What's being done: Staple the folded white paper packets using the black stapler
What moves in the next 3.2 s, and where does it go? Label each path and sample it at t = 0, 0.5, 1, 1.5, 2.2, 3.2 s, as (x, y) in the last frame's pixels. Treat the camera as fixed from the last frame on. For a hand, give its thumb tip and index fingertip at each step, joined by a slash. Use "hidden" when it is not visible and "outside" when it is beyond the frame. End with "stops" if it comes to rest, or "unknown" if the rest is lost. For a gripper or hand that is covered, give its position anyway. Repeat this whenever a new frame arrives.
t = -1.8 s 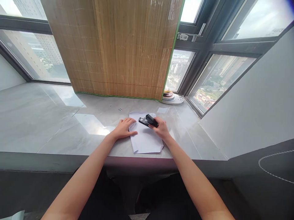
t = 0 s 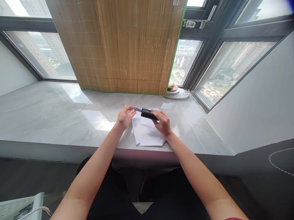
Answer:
black stapler with orange button: (148, 114) (148, 115) (149, 120) stops
left hand: (127, 104)/(133, 107) (135, 111)/(138, 110) (131, 105)/(129, 105) (141, 114)/(138, 112) (130, 109)/(130, 112) (123, 109)/(126, 108)
right hand: (152, 117)/(149, 114) (152, 118)/(145, 116) (150, 122)/(150, 118) (140, 119)/(139, 117) (168, 108)/(169, 108) (161, 107)/(160, 110)

